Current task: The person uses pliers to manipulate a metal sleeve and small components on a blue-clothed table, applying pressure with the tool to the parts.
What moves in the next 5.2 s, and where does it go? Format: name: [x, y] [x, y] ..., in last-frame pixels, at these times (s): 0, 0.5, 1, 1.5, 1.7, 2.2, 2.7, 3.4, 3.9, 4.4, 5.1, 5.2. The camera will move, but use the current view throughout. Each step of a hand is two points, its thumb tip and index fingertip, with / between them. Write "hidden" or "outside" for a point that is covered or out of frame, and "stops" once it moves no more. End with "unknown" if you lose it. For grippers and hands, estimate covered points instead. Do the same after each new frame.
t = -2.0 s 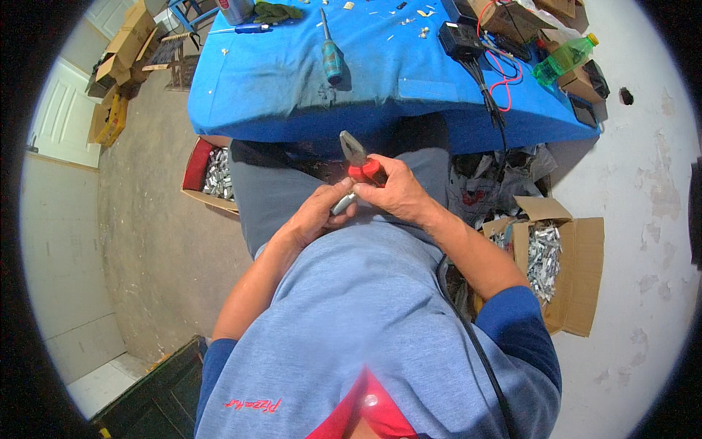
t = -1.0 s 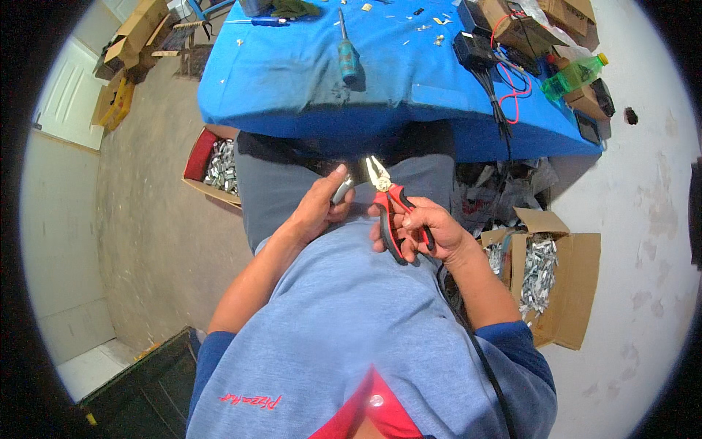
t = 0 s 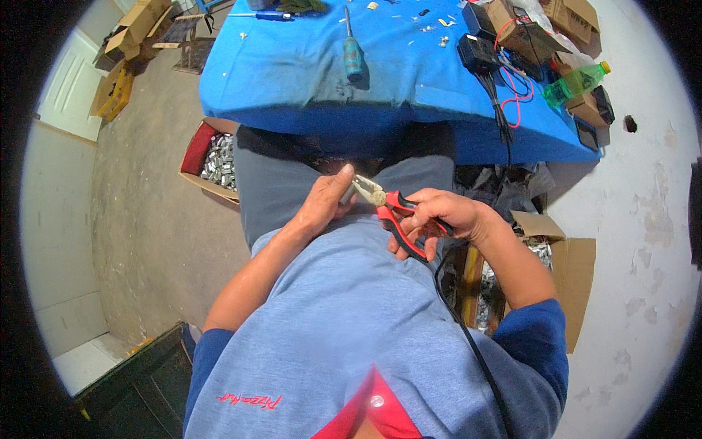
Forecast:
red and black handled pliers: [393, 206] [400, 211] [406, 217] [400, 213] [396, 208] stops
left hand: [348, 165]/[350, 203] [368, 187]/[364, 207] [381, 212]/[374, 206] [365, 199]/[352, 192] [364, 194]/[351, 187] [362, 193]/[351, 188] [362, 192]/[351, 186] [362, 192]/[351, 185] [363, 191]/[350, 185] [364, 192]/[354, 185] [360, 189]/[345, 186] [360, 189]/[346, 185]
right hand: [410, 224]/[391, 228] [421, 231]/[401, 233] [427, 237]/[404, 231] [416, 232]/[402, 233] [411, 228]/[396, 229] [409, 223]/[403, 233] [414, 227]/[403, 235] [411, 223]/[401, 226] [408, 226]/[394, 228] [411, 230]/[397, 227] [406, 215]/[404, 231] [406, 216]/[403, 232]

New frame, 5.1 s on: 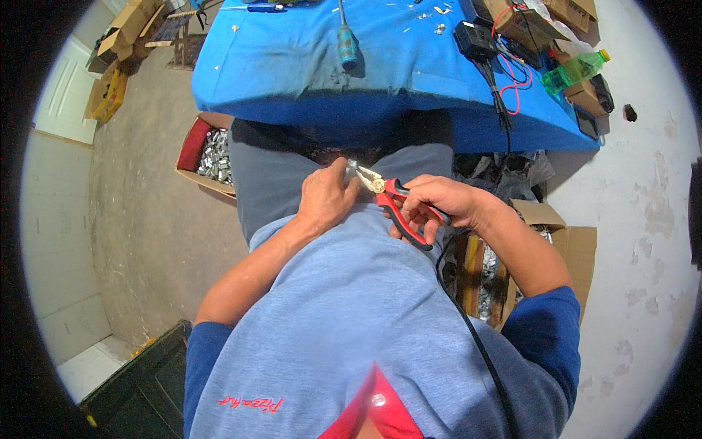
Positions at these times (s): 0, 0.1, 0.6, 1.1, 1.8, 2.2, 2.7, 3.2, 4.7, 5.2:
red and black handled pliers: [392, 195] [392, 195] [395, 189] [387, 194] [377, 192] [390, 192] [399, 193] [398, 197] stops
left hand: [358, 178]/[342, 176] [358, 179]/[343, 175] [359, 181]/[345, 176] [357, 179]/[343, 173] [351, 175]/[339, 175] [359, 179]/[351, 179] [365, 184]/[361, 182] [364, 185]/[357, 181] stops
right hand: [405, 204]/[403, 220] [405, 205]/[402, 221] [413, 197]/[402, 214] [397, 210]/[392, 221] [382, 215]/[382, 199] [403, 216]/[388, 197] [417, 216]/[401, 203] [419, 215]/[394, 208] [418, 207]/[383, 209] [410, 206]/[390, 213]

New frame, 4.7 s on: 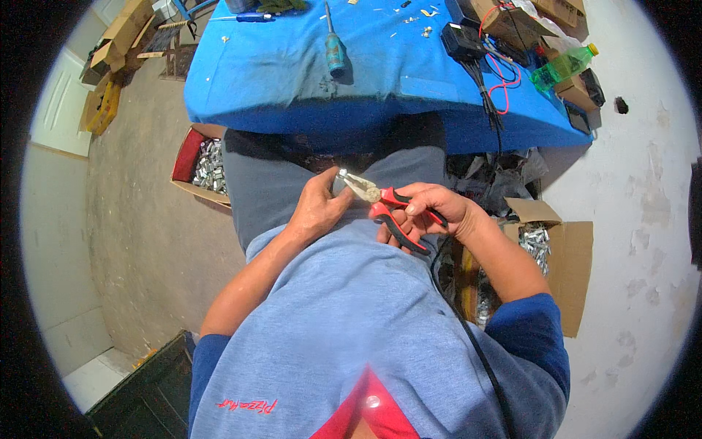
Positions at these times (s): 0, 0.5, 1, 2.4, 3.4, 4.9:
red and black handled pliers: [387, 205] [388, 203] [368, 196] [379, 200] [376, 198] [388, 196]
small silver metal sleeve: [339, 182] [340, 183] [328, 173] [325, 162] [327, 168] [337, 176]
left hand: [352, 189]/[351, 185] [353, 190]/[349, 186] [336, 177]/[334, 171] [345, 159]/[337, 165] [336, 171]/[330, 170] [346, 186]/[334, 179]
right hand: [410, 210]/[376, 214] [402, 210]/[383, 217] [374, 193]/[358, 212] [390, 219]/[371, 214] [383, 213]/[372, 217] [399, 201]/[393, 221]

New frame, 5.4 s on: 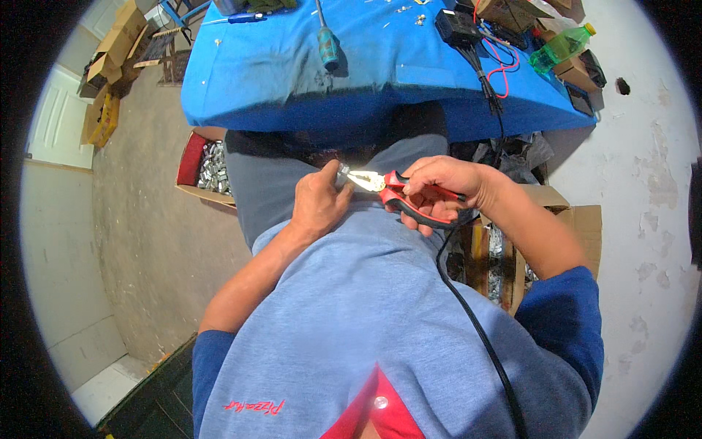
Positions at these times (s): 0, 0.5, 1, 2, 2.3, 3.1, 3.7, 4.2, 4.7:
red and black handled pliers: [394, 189] [374, 191] [395, 211] [388, 169] [388, 169] [388, 169] [384, 177] [376, 184] [389, 197]
left hand: [349, 185]/[335, 180] [365, 172]/[359, 172] [357, 170]/[348, 179] [357, 173]/[353, 172] [352, 174]/[347, 173] [350, 176]/[343, 174] [349, 180]/[338, 179] [342, 183]/[332, 183] [368, 173]/[361, 188]
right hand: [408, 191]/[396, 209] [396, 211]/[358, 208] [392, 235]/[380, 214] [404, 194]/[407, 148] [405, 189]/[405, 147] [408, 177]/[401, 146] [401, 190]/[396, 168] [393, 203]/[386, 194] [411, 215]/[377, 217]

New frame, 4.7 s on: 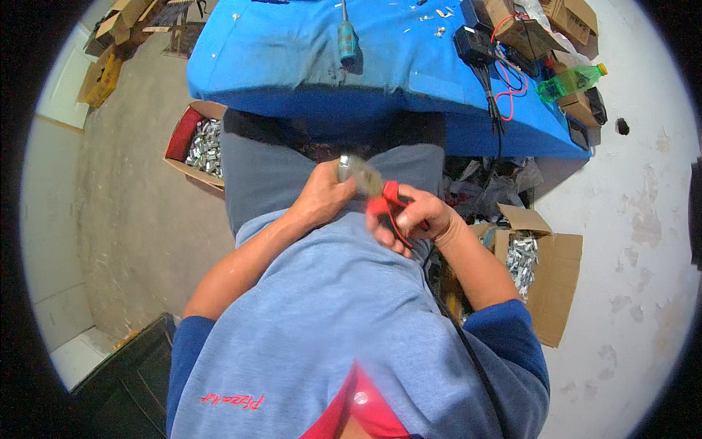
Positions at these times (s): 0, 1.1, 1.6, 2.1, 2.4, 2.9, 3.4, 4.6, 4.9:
red and black handled pliers: [385, 200] [376, 171] [364, 152] [365, 155] [374, 150] [384, 191] [376, 192] [369, 194] [369, 194]
small silver metal sleeve: [343, 168] [341, 175] [342, 178] [343, 184] [344, 184] [331, 175] [331, 173] [336, 184] [337, 182]
left hand: [365, 173]/[355, 187] [363, 181]/[344, 198] [357, 183]/[343, 201] [362, 192]/[351, 204] [367, 189]/[350, 206] [354, 181]/[342, 197] [349, 178]/[343, 195] [351, 189]/[351, 198] [354, 189]/[354, 198]
right hand: [405, 220]/[370, 218] [377, 192]/[370, 176] [352, 174]/[348, 161] [356, 183]/[357, 169] [366, 175]/[360, 159] [399, 212]/[387, 179] [390, 214]/[387, 179] [383, 215]/[374, 186] [381, 221]/[359, 193]

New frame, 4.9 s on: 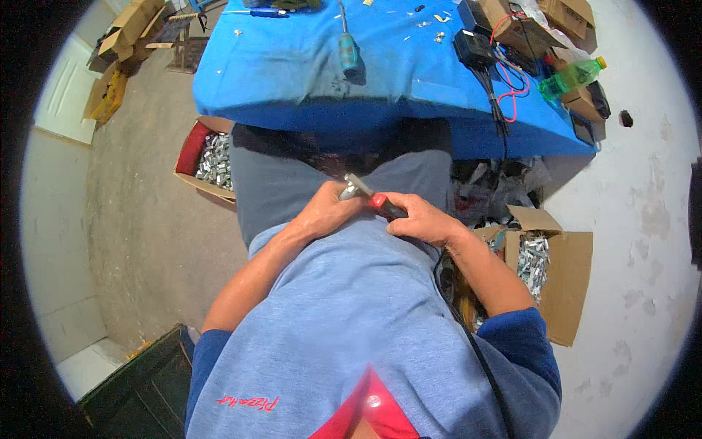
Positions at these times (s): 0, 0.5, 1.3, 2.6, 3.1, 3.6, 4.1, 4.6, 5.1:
red and black handled pliers: [380, 202] [383, 195] [382, 193] [384, 198] [381, 202] [397, 196] [386, 198] stops
left hand: [365, 198]/[365, 206] [359, 190]/[354, 203] [361, 190]/[352, 204] [359, 192]/[355, 207] [357, 194]/[352, 208] [361, 188]/[348, 207] [358, 187]/[353, 203] stops
right hand: [392, 228]/[370, 201] [398, 216]/[384, 192] [398, 212]/[387, 192] [396, 216]/[385, 188] [391, 215]/[383, 193] [404, 215]/[399, 193] [397, 213]/[391, 183] [394, 212]/[392, 189] [392, 211]/[391, 190]

